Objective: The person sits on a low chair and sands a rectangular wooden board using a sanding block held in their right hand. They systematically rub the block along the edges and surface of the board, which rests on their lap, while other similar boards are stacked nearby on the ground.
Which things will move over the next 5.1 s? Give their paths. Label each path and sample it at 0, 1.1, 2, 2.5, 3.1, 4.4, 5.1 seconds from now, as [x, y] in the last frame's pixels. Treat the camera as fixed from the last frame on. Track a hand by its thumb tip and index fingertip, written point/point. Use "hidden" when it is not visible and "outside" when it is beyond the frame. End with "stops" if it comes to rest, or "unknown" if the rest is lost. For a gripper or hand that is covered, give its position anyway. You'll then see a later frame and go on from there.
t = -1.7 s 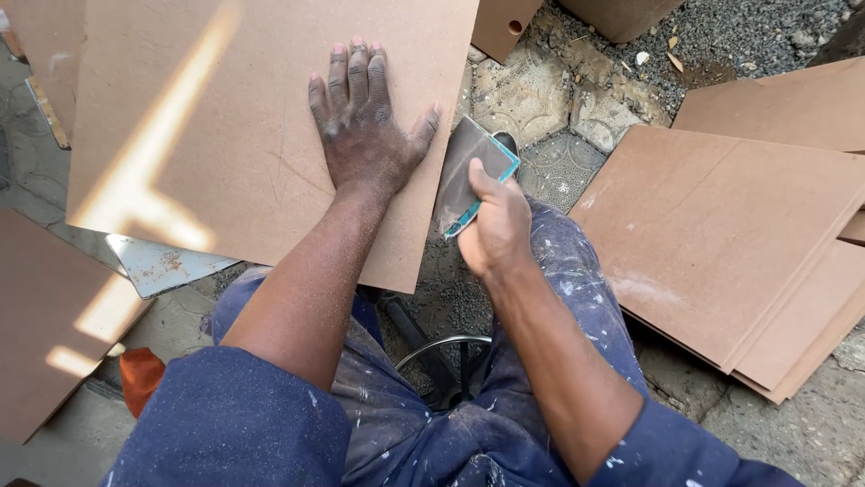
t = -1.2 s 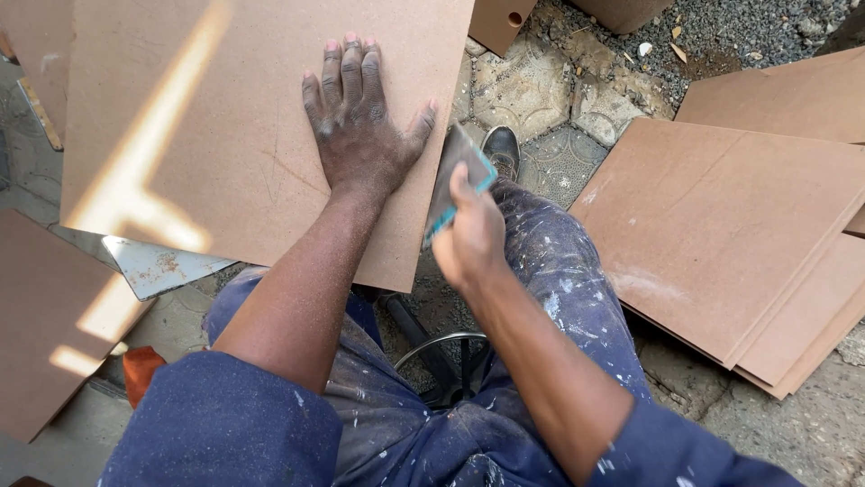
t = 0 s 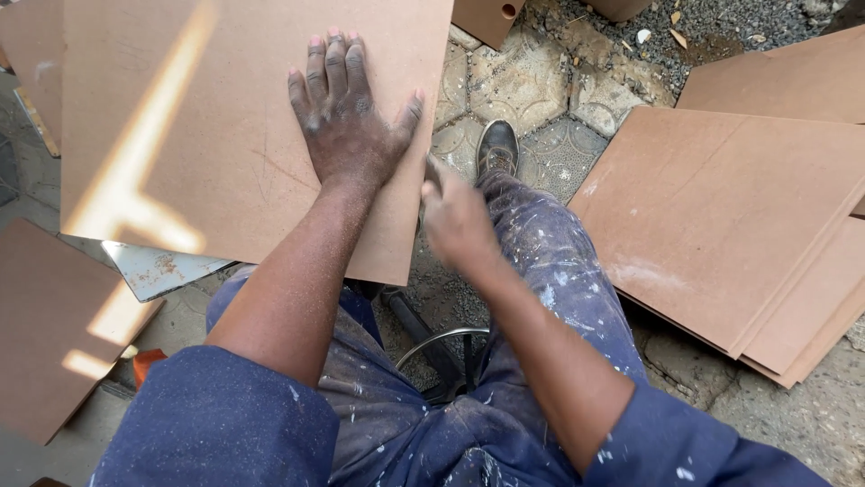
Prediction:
sanding block with dark sandpaper: [435, 187] [433, 242] [421, 238] [433, 169] [443, 184] [433, 194] [424, 237]
left hand: [416, 94]/[354, 40] [394, 137]/[382, 172] [407, 145]/[381, 177] [409, 145]/[380, 178] [405, 128]/[379, 173] [403, 128]/[375, 172] [402, 126]/[373, 166]
right hand: [425, 184]/[434, 154] [415, 201]/[429, 200] [410, 224]/[418, 221] [427, 146]/[430, 168] [409, 180]/[475, 129] [433, 168]/[426, 159] [426, 218]/[417, 212]

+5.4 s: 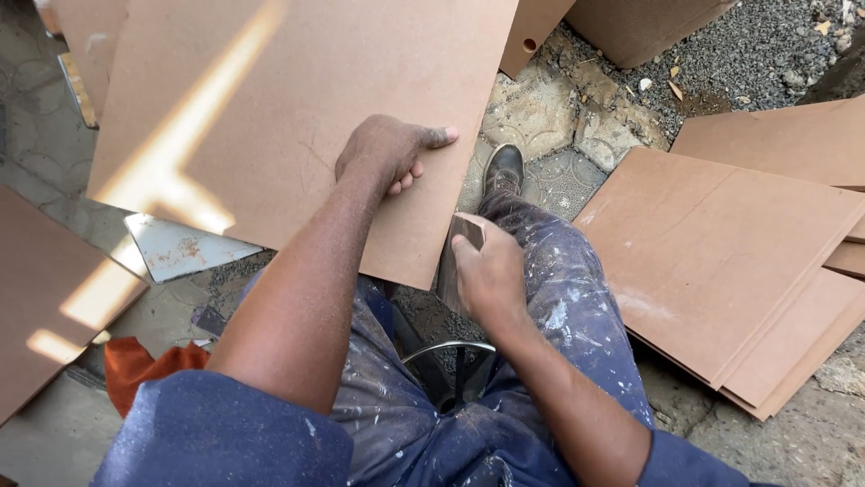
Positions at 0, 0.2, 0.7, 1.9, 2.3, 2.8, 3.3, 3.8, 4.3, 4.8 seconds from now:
large tan wooden board: [299, 119] [299, 123] [295, 122] [304, 117] [308, 110] stops
sanding block with dark sandpaper: [458, 254] [477, 193] hidden [471, 207] [473, 211] [494, 183] [478, 200] [468, 203] [460, 249] [470, 208]
left hand: [450, 138]/[418, 172] [451, 134]/[419, 170] [443, 110]/[417, 174] [452, 143]/[413, 172] [449, 139]/[413, 168] [450, 140]/[413, 168] [449, 141]/[411, 167] [451, 140]/[415, 167] [450, 139]/[418, 167] [452, 135]/[425, 155]
right hand: [462, 236]/[457, 222] [479, 178]/[474, 166] [481, 135]/[471, 94] [469, 184]/[463, 198] [479, 190]/[470, 199] [480, 160]/[483, 154] [474, 174]/[471, 175] [479, 184]/[469, 179] [457, 220]/[459, 229] [474, 192]/[469, 199]

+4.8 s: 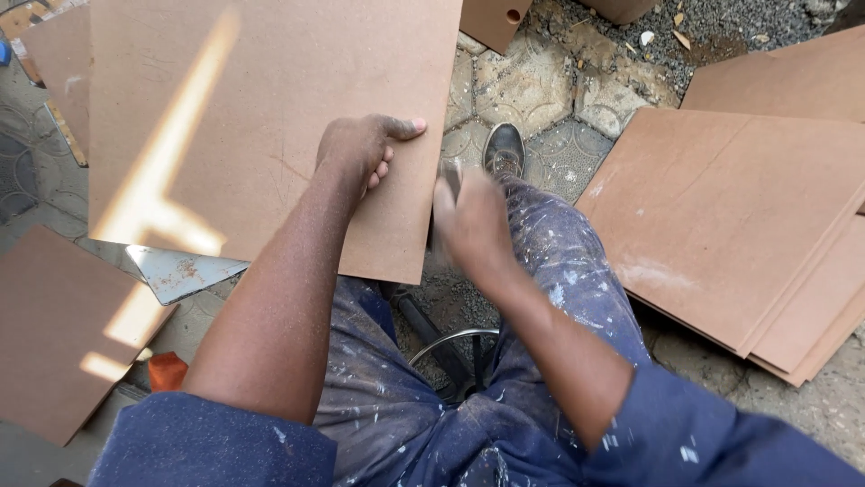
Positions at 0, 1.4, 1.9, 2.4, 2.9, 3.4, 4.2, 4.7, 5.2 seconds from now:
large tan wooden board: [266, 126] [270, 136] [285, 127] [283, 139] [295, 133] [291, 122] [283, 116] stops
sanding block with dark sandpaper: [445, 203] [444, 183] [441, 238] [448, 177] [441, 205] [470, 157] [433, 239] [470, 157] [457, 201]
left hand: [417, 131]/[391, 155] [417, 132]/[387, 167] [414, 153]/[386, 187] [408, 205]/[405, 126] [418, 242]/[412, 165] [425, 144]/[394, 175] [424, 122]/[388, 171] [432, 125]/[393, 163] [430, 136]/[390, 164]
right hand: [446, 186]/[444, 194] [435, 172]/[446, 164] [428, 225]/[433, 224] [434, 159]/[437, 141] [425, 194]/[428, 182] [467, 119]/[469, 128] [415, 213]/[421, 219] [464, 127]/[478, 115] [452, 170]/[462, 172]

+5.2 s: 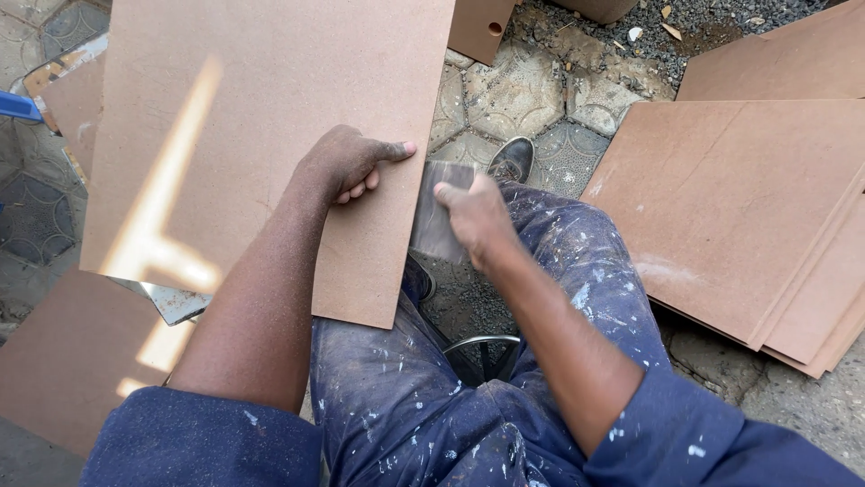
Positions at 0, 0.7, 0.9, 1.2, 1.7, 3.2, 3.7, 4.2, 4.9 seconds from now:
large tan wooden board: [265, 146] [267, 153] [266, 156] [261, 164] [260, 167] [253, 182] [254, 178] [254, 175] [255, 170]
sanding block with dark sandpaper: [441, 211] [432, 192] [418, 258] [414, 269] [424, 218] [430, 220] [437, 187] [430, 222] [433, 196]
left hand: [410, 152]/[374, 182] [409, 168]/[371, 187] [409, 168]/[368, 187] [404, 166]/[364, 188] [405, 161]/[365, 185] [419, 154]/[367, 180] [421, 158]/[368, 180] [421, 166]/[364, 180] [410, 172]/[368, 189]
right hand: [432, 183]/[444, 183] [408, 182]/[410, 195] [395, 238]/[405, 251] [392, 254]/[401, 248] [406, 201]/[417, 205] [409, 212]/[427, 190] [422, 169]/[445, 159] [412, 208]/[434, 187] [406, 183]/[413, 190]

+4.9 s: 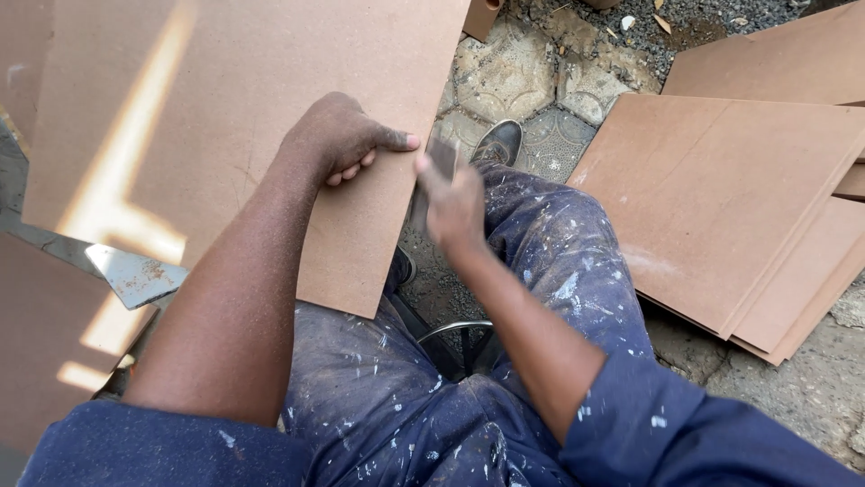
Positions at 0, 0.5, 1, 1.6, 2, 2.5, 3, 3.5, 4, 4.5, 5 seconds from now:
sanding block with dark sandpaper: [435, 173] [446, 183] [445, 215] [422, 215] [434, 186] [432, 188] [434, 220] [429, 244] [432, 211] [428, 208] [412, 264]
left hand: [411, 146]/[365, 162] [422, 144]/[358, 153] stops
right hand: [409, 158]/[413, 166] [432, 162]/[436, 157] [430, 196]/[425, 191] [407, 209]/[416, 192] [420, 181]/[423, 162] [421, 186]/[426, 159] [421, 202]/[416, 211] [416, 227]/[411, 228] [423, 188]/[417, 193] [417, 201]/[420, 214] [396, 251]/[398, 259]

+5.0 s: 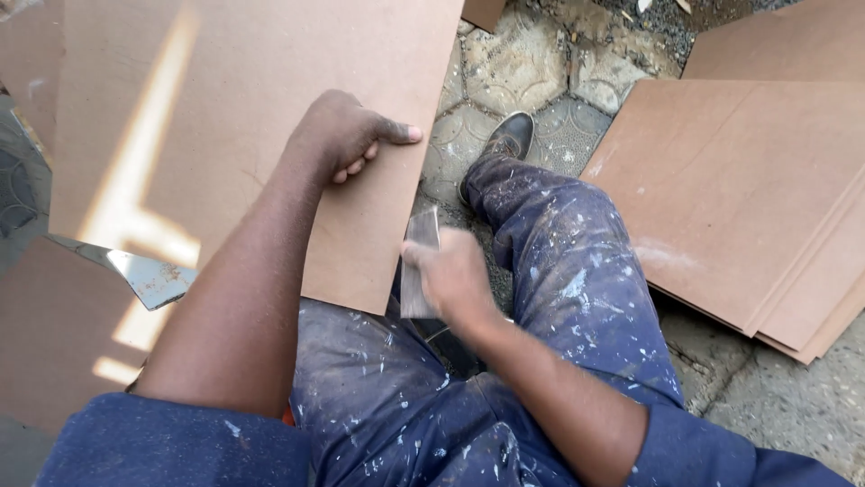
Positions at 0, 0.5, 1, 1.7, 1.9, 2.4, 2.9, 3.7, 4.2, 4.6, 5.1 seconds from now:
large tan wooden board: [245, 133] [239, 147] [240, 135] [236, 141] [238, 141] [227, 140] [183, 137] [203, 79] [206, 76] [201, 66] [196, 80]
sanding block with dark sandpaper: [419, 262] [433, 187] [418, 265] [459, 180] [456, 202] [435, 185] [433, 156] [409, 117] [401, 52] outside outside
left hand: [424, 138]/[363, 148] [423, 133]/[362, 146] [426, 134]/[365, 142] [426, 130]/[368, 142] [429, 129]/[373, 144] [422, 89]/[382, 134] [365, 138]/[368, 167] outside outside outside outside
right hand: [403, 250]/[405, 258] [422, 173]/[431, 194] [405, 255]/[410, 270] [435, 173]/[444, 157] [429, 196]/[434, 185] [425, 195]/[428, 147] [420, 167]/[420, 111] [405, 126]/[416, 70] [384, 63]/[401, 27] outside/[383, 7] outside

